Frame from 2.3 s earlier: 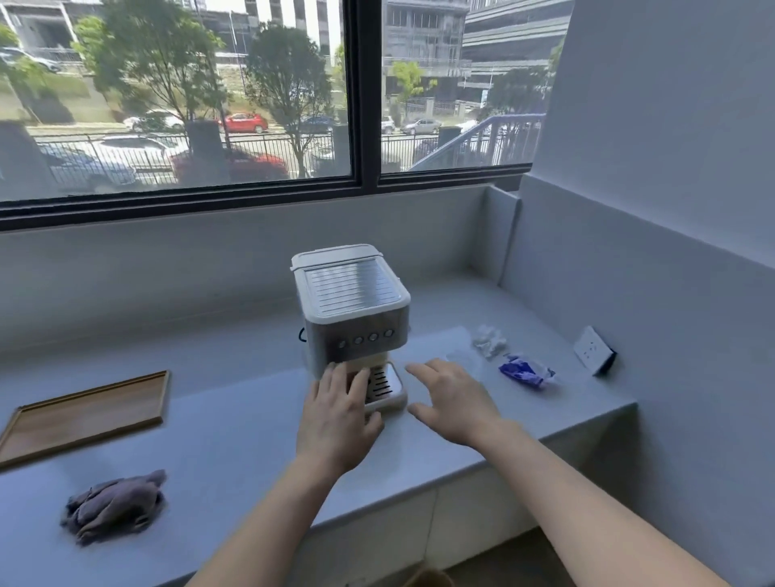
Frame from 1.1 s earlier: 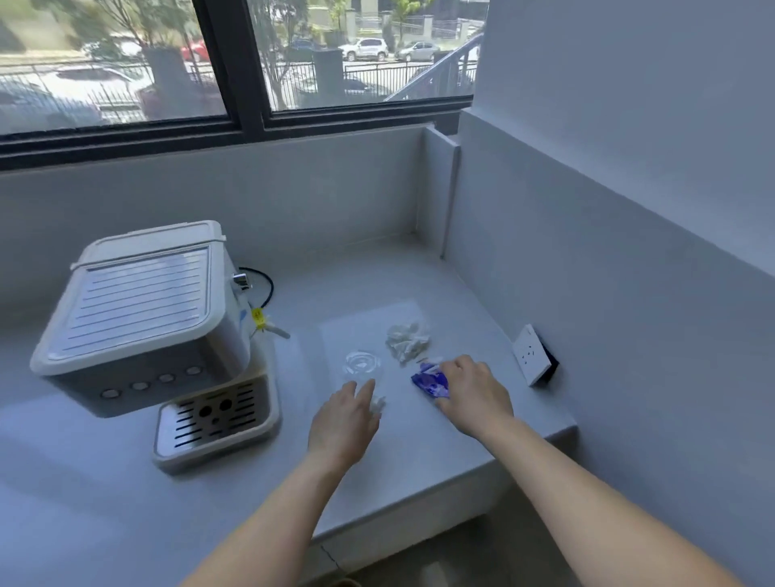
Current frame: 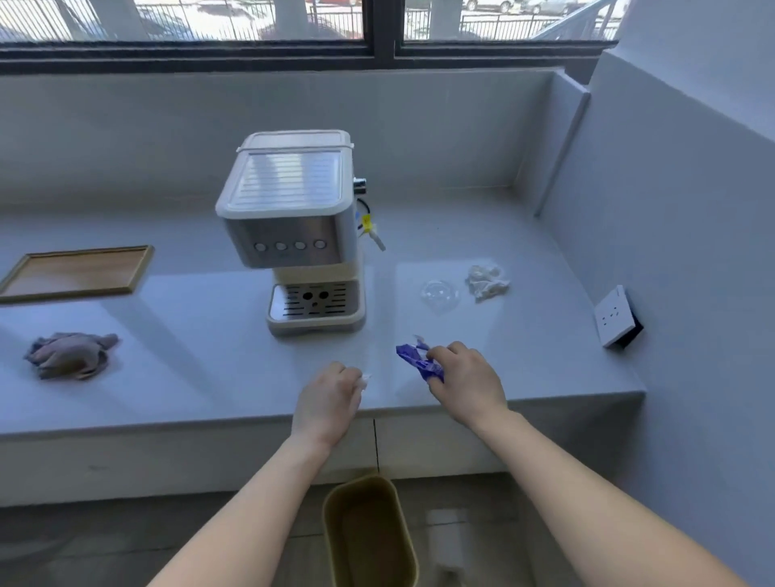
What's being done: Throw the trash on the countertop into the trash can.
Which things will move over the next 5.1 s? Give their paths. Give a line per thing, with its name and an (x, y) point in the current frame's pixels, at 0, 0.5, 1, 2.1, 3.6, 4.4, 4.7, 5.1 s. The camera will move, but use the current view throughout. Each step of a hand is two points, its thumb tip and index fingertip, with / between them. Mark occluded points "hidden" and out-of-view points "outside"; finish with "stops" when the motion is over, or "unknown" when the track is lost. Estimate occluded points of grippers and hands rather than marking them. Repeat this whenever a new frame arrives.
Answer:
purple snack wrapper: (419, 359) (376, 485) (381, 524) (366, 537) stops
small white paper scrap: (363, 381) (336, 489) (350, 527) (349, 516) stops
left hand: (359, 379)/(358, 380) (323, 497)/(327, 496) (347, 526)/(345, 513) (347, 541)/(345, 516) (375, 432)/(377, 407) (451, 294)/(443, 274) (462, 295)/(448, 266) (446, 294)/(448, 284)
right hand: (436, 370)/(432, 356) (373, 502)/(372, 474) (378, 535)/(378, 519) (378, 534)/(382, 512) (467, 426)/(477, 395) (501, 277)/(497, 261) (487, 284)/(478, 262) (495, 291)/(486, 292)

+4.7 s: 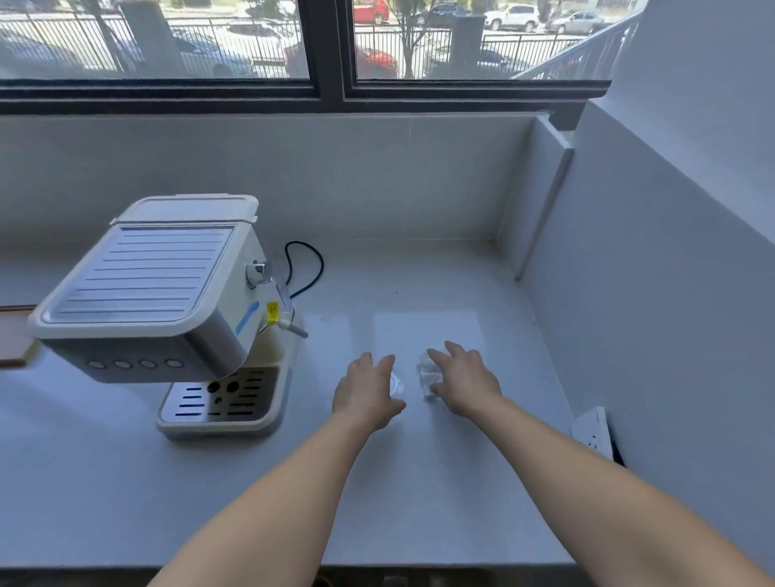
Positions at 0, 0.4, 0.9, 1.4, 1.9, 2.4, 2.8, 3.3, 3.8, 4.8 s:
clear plastic lid: (395, 386) (395, 389) (309, 470) outside outside outside outside hidden hidden hidden
crumpled white tissue: (429, 374) (432, 392) (384, 422) (264, 584) outside outside outside outside outside outside
left hand: (400, 399)/(389, 356) (384, 392)/(390, 376) (300, 423)/(305, 429) outside outside outside outside outside outside outside
right hand: (437, 381)/(431, 349) (447, 390)/(437, 390) (391, 427)/(379, 424) outside outside outside outside outside outside outside

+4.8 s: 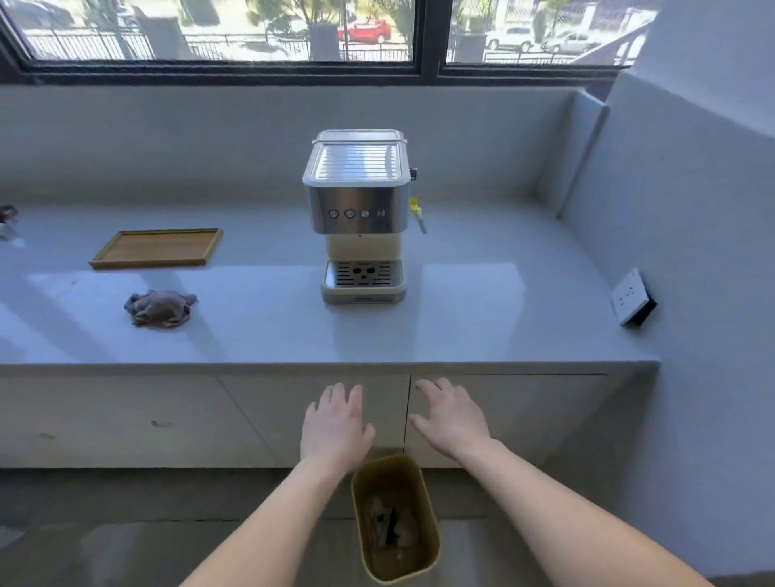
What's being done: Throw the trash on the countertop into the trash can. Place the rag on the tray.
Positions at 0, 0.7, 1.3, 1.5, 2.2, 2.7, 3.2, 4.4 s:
gray-purple rag: (160, 307) (160, 307) (160, 307) (160, 307) (160, 307) (160, 307) (154, 303) (156, 243)
left hand: (370, 418)/(356, 380) (394, 301)/(373, 247) (303, 287)/(268, 232) (245, 301)/(208, 249) (78, 335)/(46, 287) (119, 299)/(105, 264) (147, 308)/(152, 277) (139, 245)/(148, 240)
right hand: (411, 411)/(417, 380) (440, 303)/(448, 267) (353, 269)/(354, 235) (298, 283)/(301, 245) (124, 312)/(136, 279) (155, 287)/(163, 265) (161, 319)/(173, 287) (166, 245)/(166, 241)

